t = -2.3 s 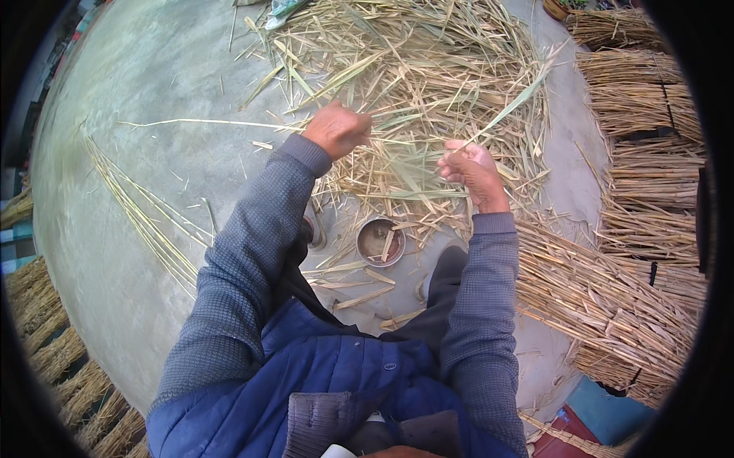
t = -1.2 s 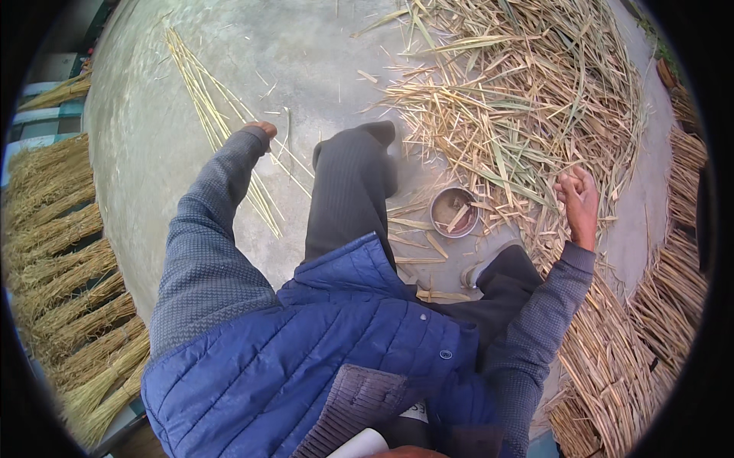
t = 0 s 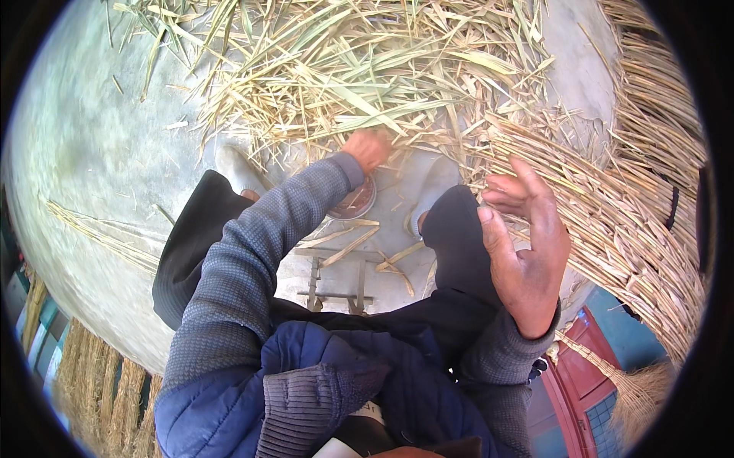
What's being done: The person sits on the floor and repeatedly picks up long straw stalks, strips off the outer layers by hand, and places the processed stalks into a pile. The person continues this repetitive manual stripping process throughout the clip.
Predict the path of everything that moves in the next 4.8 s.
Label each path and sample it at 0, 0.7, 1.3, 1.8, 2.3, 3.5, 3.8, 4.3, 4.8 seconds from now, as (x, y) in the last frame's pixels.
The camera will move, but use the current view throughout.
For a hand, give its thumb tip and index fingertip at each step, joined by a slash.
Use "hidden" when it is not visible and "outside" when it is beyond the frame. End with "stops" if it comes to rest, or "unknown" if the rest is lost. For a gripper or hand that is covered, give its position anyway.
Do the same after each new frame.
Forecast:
long straw stalk with green leaves: hidden hidden hidden hidden (622, 227) (554, 111) (521, 100) (543, 93) (572, 139)
left hand: (374, 157)/(372, 156) (342, 54)/(335, 53) (353, 179)/(350, 179) (361, 152)/(349, 137) (378, 176)/(367, 169) (258, 90)/(258, 79) (212, 94)/(218, 85) (145, 69)/(140, 73) (387, 115)/(382, 78)
right hand: (486, 214)/(516, 161) (475, 216)/(505, 162) (563, 167)/(576, 153) (604, 197)/(604, 200) (616, 209)/(611, 212) (685, 202)/(669, 180) (679, 198)/(666, 176) (663, 174)/(649, 154) (517, 111)/(496, 98)

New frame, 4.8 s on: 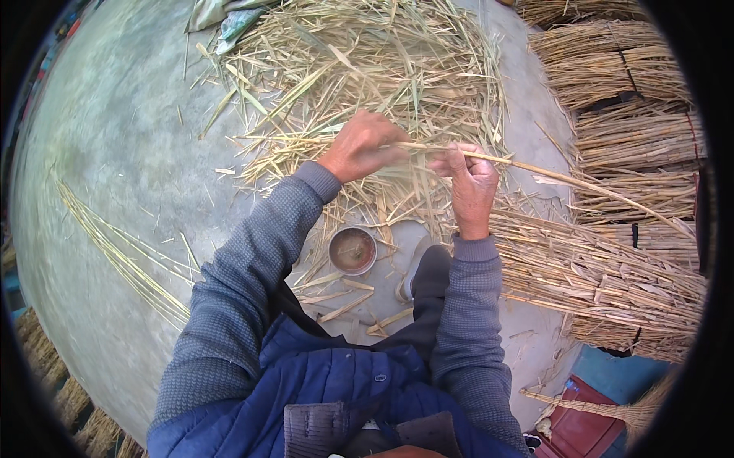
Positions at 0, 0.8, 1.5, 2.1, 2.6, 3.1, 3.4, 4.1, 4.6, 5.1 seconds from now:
long straw stalk with green leaves: (482, 157) (470, 155) (479, 156) (475, 151) (461, 156) (454, 156) (450, 153) (430, 141) (435, 147) (436, 148)
left hand: (405, 157)/(403, 143) (372, 151)/(370, 145) (392, 151)/(386, 139) (361, 150)/(358, 137) (378, 147)/(377, 143) (333, 100)/(331, 102) (357, 123)/(346, 105) (387, 150)/(381, 142) (395, 152)/(390, 144) (337, 99)/(332, 97)
right hand: (453, 146)/(447, 147) (454, 141)/(447, 151) (429, 139)/(424, 144) (477, 143)/(470, 144) (455, 148)/(449, 145) (460, 150)/(455, 149) (439, 147)/(435, 146) (441, 141)/(436, 140) (445, 143)/(440, 144) (465, 145)/(459, 147)

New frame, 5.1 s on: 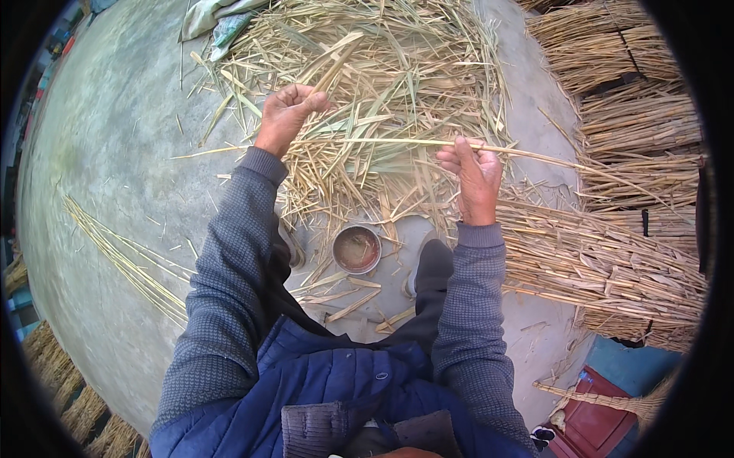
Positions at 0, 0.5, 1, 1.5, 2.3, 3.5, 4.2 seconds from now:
long straw stalk with green leaves: (430, 142) (415, 137) (405, 137) (406, 141) (391, 131) (381, 130) (386, 132)
left hand: (324, 99)/(320, 98) (347, 142)/(340, 135) (385, 146)/(379, 142) (361, 128)/(356, 128) (338, 136)/(331, 131) (354, 139)/(348, 128) (327, 115)/(318, 112)
right hand: (460, 137)/(454, 140) (446, 131)/(441, 136) (437, 133)/(433, 133) (447, 137)/(443, 138) (465, 129)/(458, 130) (448, 129)/(443, 130) (458, 132)/(454, 133)

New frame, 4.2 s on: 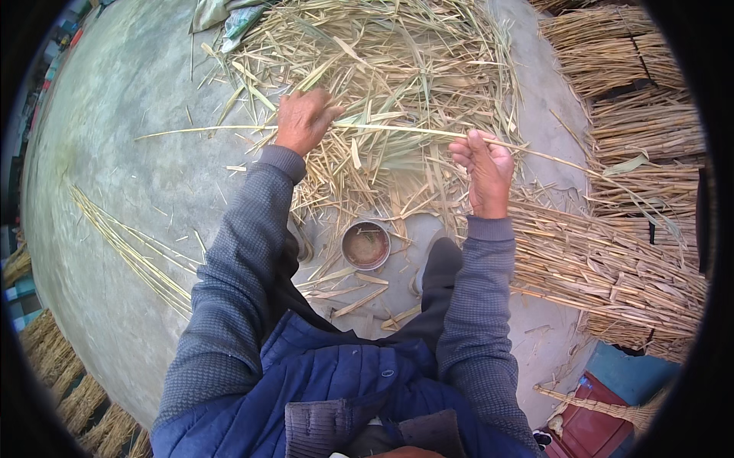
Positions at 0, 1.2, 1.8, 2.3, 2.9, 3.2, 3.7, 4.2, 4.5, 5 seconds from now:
long straw stalk with green leaves: (401, 128) (389, 135) (379, 133) (378, 134) (371, 133) (361, 131) (317, 134) (354, 147) (359, 136) (366, 126)
left hand: (343, 108)/(333, 105) (382, 111)/(376, 110) (388, 137)/(376, 131) (401, 139)/(394, 132) (362, 119)/(354, 108) (369, 132)/(357, 127) (408, 138)/(399, 132) (349, 90)/(346, 95) (379, 119)/(369, 112) (380, 131)/(369, 127)
right hand: (474, 132)/(469, 132) (443, 133)/(442, 131) (443, 129)/(440, 127) (442, 130)/(439, 129) (437, 131)/(434, 128) (453, 128)/(447, 133) (443, 127)/(437, 133) (430, 135)/(421, 135) (431, 129)/(422, 131) (449, 131)/(442, 131)

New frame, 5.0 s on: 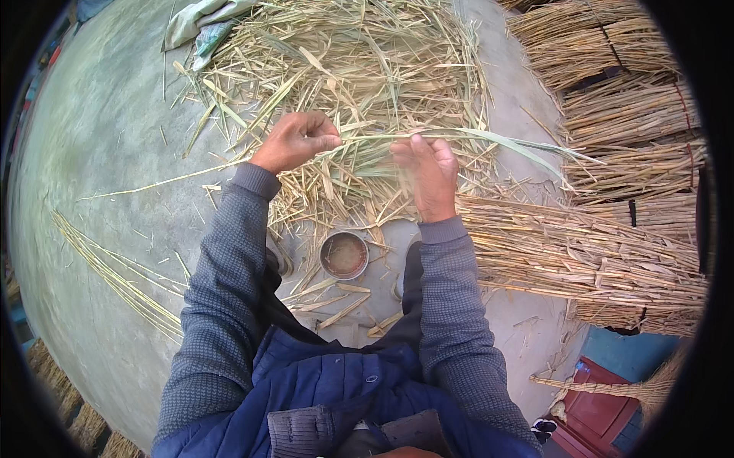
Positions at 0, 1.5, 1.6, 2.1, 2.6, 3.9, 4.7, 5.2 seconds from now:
long straw stalk with green leaves: (333, 139) (282, 160) (237, 163) (146, 188) (143, 306) hidden hidden hidden
long dry tan straw stalk: hidden hidden hidden hidden hidden (546, 205) (545, 177) (503, 151)
left hand: (347, 143)/(336, 139) (340, 160)/(330, 155) (333, 160)/(323, 155) (257, 170)/(247, 168) (179, 335)/(175, 327) (353, 233)/(353, 218) (348, 225)/(346, 208) (355, 160)/(349, 139)
right hand: (415, 137)/(408, 137) (386, 155)/(394, 148) (391, 162)/(398, 154) (431, 127)/(440, 120) (431, 147)/(438, 135) (533, 198)/(542, 199) (550, 174)/(549, 174) (489, 145)/(485, 140)

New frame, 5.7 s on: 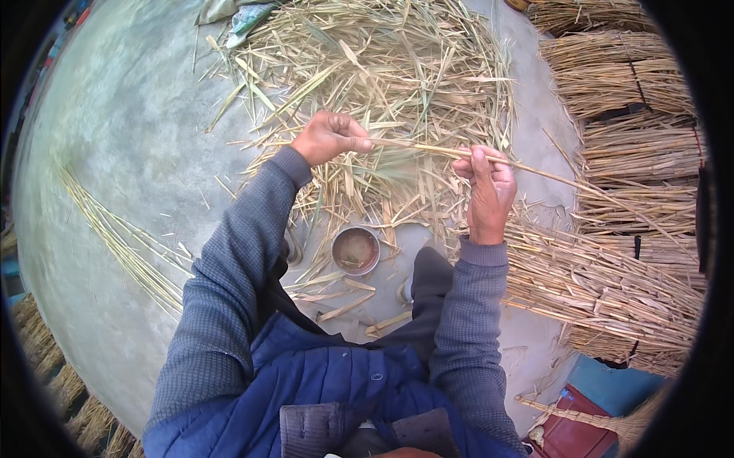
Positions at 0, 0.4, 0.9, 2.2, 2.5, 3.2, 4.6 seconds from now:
long dry tan straw stalk: (487, 158) (489, 163) (479, 161) (474, 153) (472, 159) (453, 161) (467, 161)
left hand: (368, 147)/(367, 143) (397, 159)/(394, 147) (342, 125)/(331, 110) (328, 139)/(322, 134) (387, 161)/(387, 141) (353, 117)/(342, 107) (374, 157)/(366, 149)
right hand: (478, 152)/(474, 147) (474, 155)/(469, 153) (476, 154)/(471, 155) (474, 151)/(469, 149) (458, 149)/(453, 152) (437, 155)/(434, 152) (423, 151)/(421, 148)

